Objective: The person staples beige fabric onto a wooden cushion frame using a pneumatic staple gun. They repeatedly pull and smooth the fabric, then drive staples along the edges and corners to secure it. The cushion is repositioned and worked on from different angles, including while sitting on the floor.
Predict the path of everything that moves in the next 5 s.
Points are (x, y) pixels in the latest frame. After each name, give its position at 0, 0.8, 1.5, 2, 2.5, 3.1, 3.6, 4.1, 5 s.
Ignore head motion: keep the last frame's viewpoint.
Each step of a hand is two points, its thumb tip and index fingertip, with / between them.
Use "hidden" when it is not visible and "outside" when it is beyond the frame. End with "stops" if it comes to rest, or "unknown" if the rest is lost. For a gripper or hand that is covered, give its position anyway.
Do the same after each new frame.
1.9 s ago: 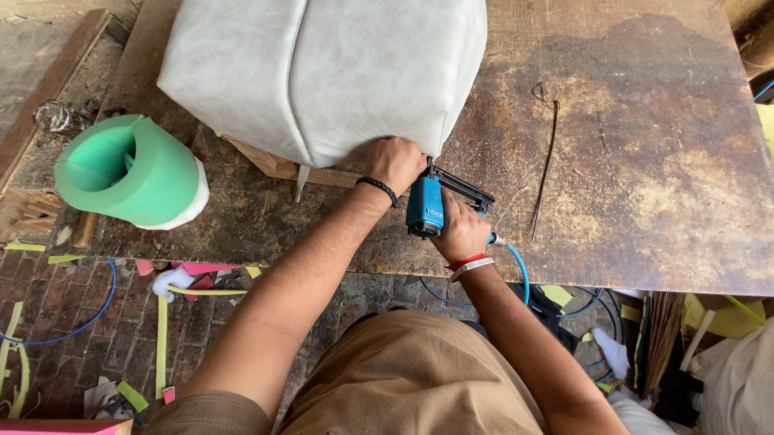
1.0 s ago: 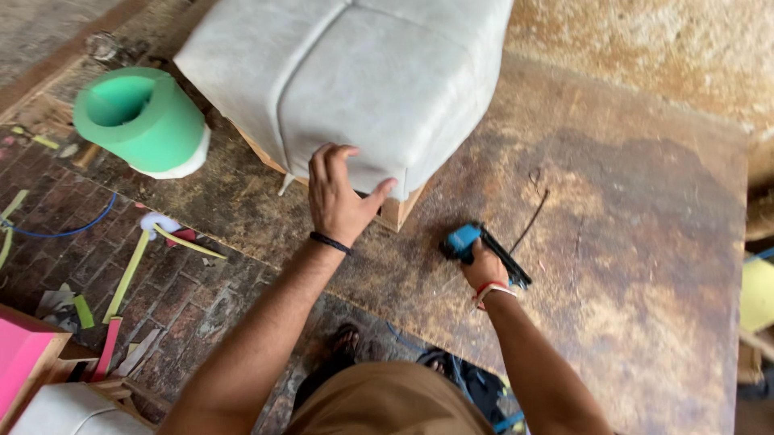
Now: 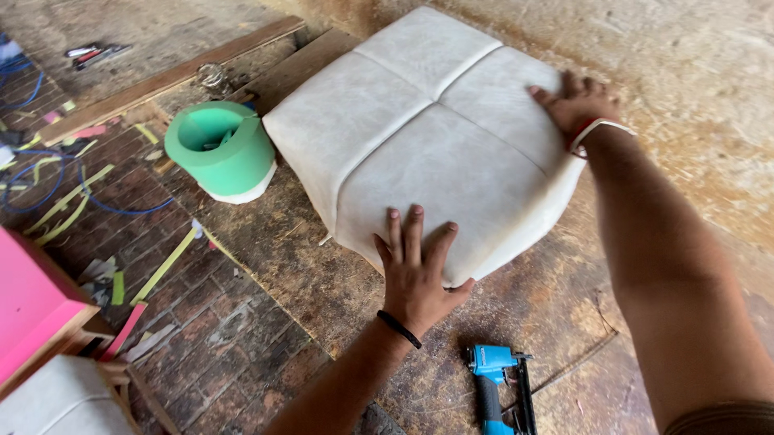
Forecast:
beige upholstered cushion on wooden frame: (423, 143) (423, 161) (385, 196) (385, 180) (388, 179) (386, 209) (384, 219) (383, 220) (375, 232)
blue pneumatic staple gun: (501, 387) (501, 387) (501, 387) (501, 387) (501, 387) (501, 387) (498, 391) (440, 385) (417, 387)
left hand: (470, 283)/(449, 223) (319, 248)/(320, 204) (298, 287)/(319, 283) (308, 292)/(338, 286) (345, 301)/(343, 297) (384, 308)/(363, 304) (379, 307)/(357, 302) (378, 310)/(359, 310) (378, 326)/(364, 330)
right hand: (527, 90)/(566, 68) (549, 187)/(581, 213) (448, 297)/(428, 294) (440, 286)/(424, 274) (440, 280)/(434, 272) (422, 312)/(419, 322) (471, 406)/(499, 385) (428, 385)/(434, 360) (402, 380)/(409, 349)

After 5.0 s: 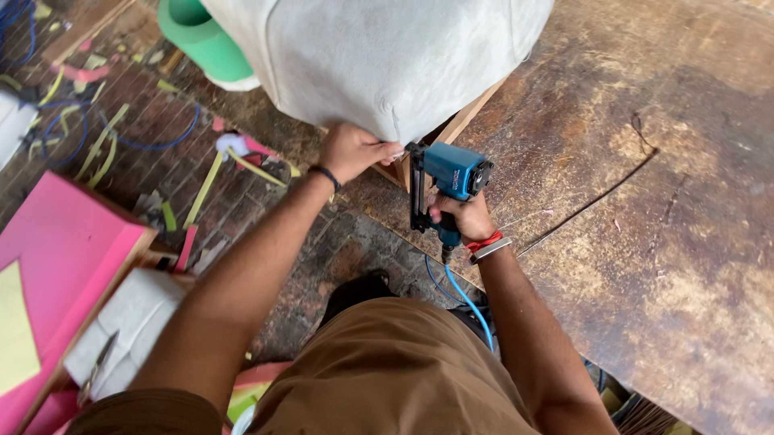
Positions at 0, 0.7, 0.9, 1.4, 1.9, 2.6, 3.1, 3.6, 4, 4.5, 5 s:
beige upholstered cushion on wooden frame: (381, 36) (371, 43) (369, 42) (369, 36) (370, 34) (373, 26) outside outside outside outside outside
blue pneumatic staple gun: (445, 184) (391, 220) (380, 217) (374, 216) (378, 216) (473, 220) (520, 197) (486, 144) stops
left hand: (400, 145)/(386, 156) (411, 147)/(398, 159) (412, 148)/(395, 165) (414, 150)/(390, 166) (416, 150)/(392, 166) (405, 147)/(399, 159) (394, 145)/(354, 109) (430, 112)/(346, 44) (371, 139)/(321, 45) (342, 87)/(351, 96) (361, 98)/(382, 104)
right hand: (431, 196)/(435, 171) (400, 234)/(430, 204) (399, 230)/(426, 199) (406, 231)/(419, 201) (401, 232)/(425, 203) (481, 240)/(510, 212) (504, 211)/(517, 186) (522, 31)/(488, 38) (509, 103)/(482, 98) (465, 162)/(455, 165) (505, 63)/(479, 66)

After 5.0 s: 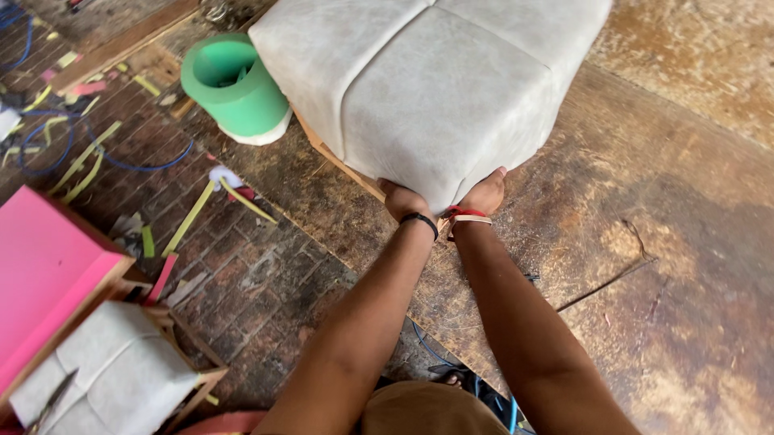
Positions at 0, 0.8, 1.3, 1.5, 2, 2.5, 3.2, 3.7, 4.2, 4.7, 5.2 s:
beige upholstered cushion on wooden frame: (426, 75) (425, 89) (428, 87) (428, 86) (423, 100) (415, 99) (414, 104) (418, 106) (405, 97) (397, 101) (397, 100)
blue pneumatic staple gun: (530, 282) (530, 282) (530, 282) (530, 282) (530, 282) (532, 311) (524, 271) (493, 251) (459, 275) (407, 279) (414, 271)
left hand: (375, 182)/(391, 183) (372, 181)/(404, 190) (442, 214)/(425, 221) (454, 204)/(428, 210) (441, 197)/(426, 199) (439, 200)/(422, 210) (439, 202)/(419, 213) (432, 201)/(416, 210) (415, 212)/(396, 215) (436, 224)/(413, 221) (435, 224)/(417, 221)
right hand: (510, 167)/(485, 162) (498, 170)/(488, 169) (498, 168)/(488, 164) (496, 165)/(487, 160) (460, 225)/(473, 225) (486, 314)/(508, 287) (465, 254)/(470, 241) (451, 242)/(455, 232) (438, 283)/(448, 276) (405, 287)/(434, 270) (406, 279)/(437, 267)

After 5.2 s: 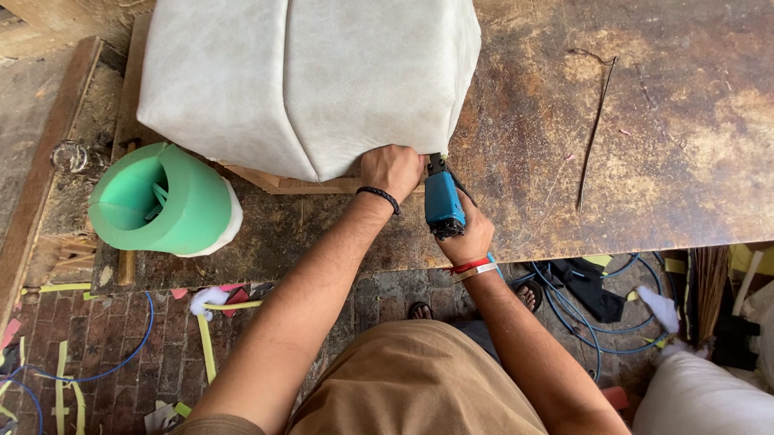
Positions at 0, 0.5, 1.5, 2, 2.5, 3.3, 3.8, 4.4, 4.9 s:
beige upholstered cushion on wooden frame: (308, 75) (311, 74) (303, 51) (306, 38) (314, 27) outside outside outside outside
blue pneumatic staple gun: (445, 201) (442, 200) (519, 175) (519, 175) (519, 175) (519, 175) (502, 182) (506, 170) (556, 97)
left hand: (422, 157)/(406, 168) (423, 161)/(409, 171) (414, 156)/(404, 171) (411, 158)/(408, 174) (415, 168)/(414, 189) (385, 112)/(382, 119) (419, 75)/(380, 20) (416, 71)/(380, 19) (413, 71)/(378, 24)
right hand: (439, 220)/(456, 187) (435, 216)/(452, 188) (508, 145)/(525, 111) unknown

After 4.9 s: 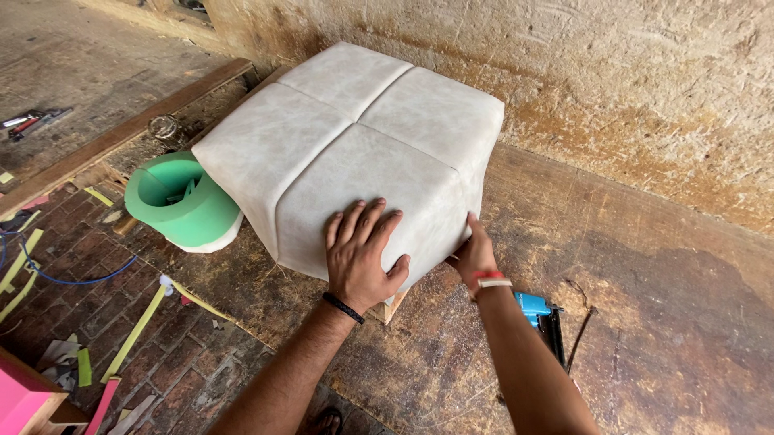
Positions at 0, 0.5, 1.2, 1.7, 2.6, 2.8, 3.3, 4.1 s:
beige upholstered cushion on wooden frame: (353, 160) (364, 173) (342, 215) (338, 222) (347, 221) (351, 220) (355, 217) (354, 210)
left hand: (403, 253)/(394, 210) (384, 266)/(387, 240) (277, 281)/(264, 224) (346, 305)/(352, 219) (338, 357)/(360, 322) (342, 331)/(338, 324) (354, 312)/(356, 321) (359, 338)/(362, 319)
right hand: (470, 213)/(458, 225) (471, 223)/(436, 216) (358, 342)/(348, 340) (348, 330)/(345, 328) (363, 301)/(360, 302) (361, 302)/(357, 303) (361, 310)/(355, 311) (355, 300)/(354, 303)

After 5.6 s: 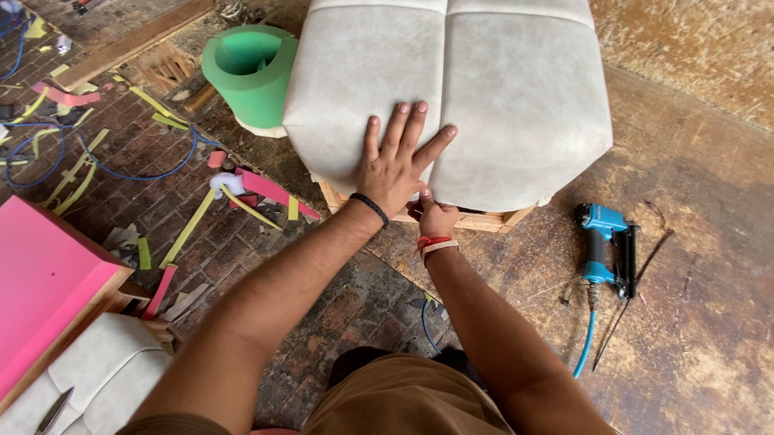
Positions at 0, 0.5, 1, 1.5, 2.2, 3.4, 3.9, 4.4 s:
beige upholstered cushion on wooden frame: (447, 94) (448, 97) (449, 95) (450, 100) (456, 108) (437, 74) (434, 82) (479, 85)
blue pneumatic staple gun: (607, 245) (607, 245) (608, 238) (573, 258) (438, 234) (577, 256) (599, 215) (599, 215)
left hand: (425, 190)/(449, 129) (425, 163)/(455, 130) (408, 149)/(447, 131) (408, 149)/(447, 138) (415, 151)/(455, 147) (409, 173)/(433, 143) (407, 192)/(387, 131) (336, 56)/(359, 20)
right hand: (424, 179)/(415, 185) (447, 218)/(447, 227) (564, 254)/(617, 243) (556, 267)/(561, 253) (427, 252)/(432, 248) (555, 266)/(568, 241) (550, 91)/(519, 89) (458, 229)/(438, 219)

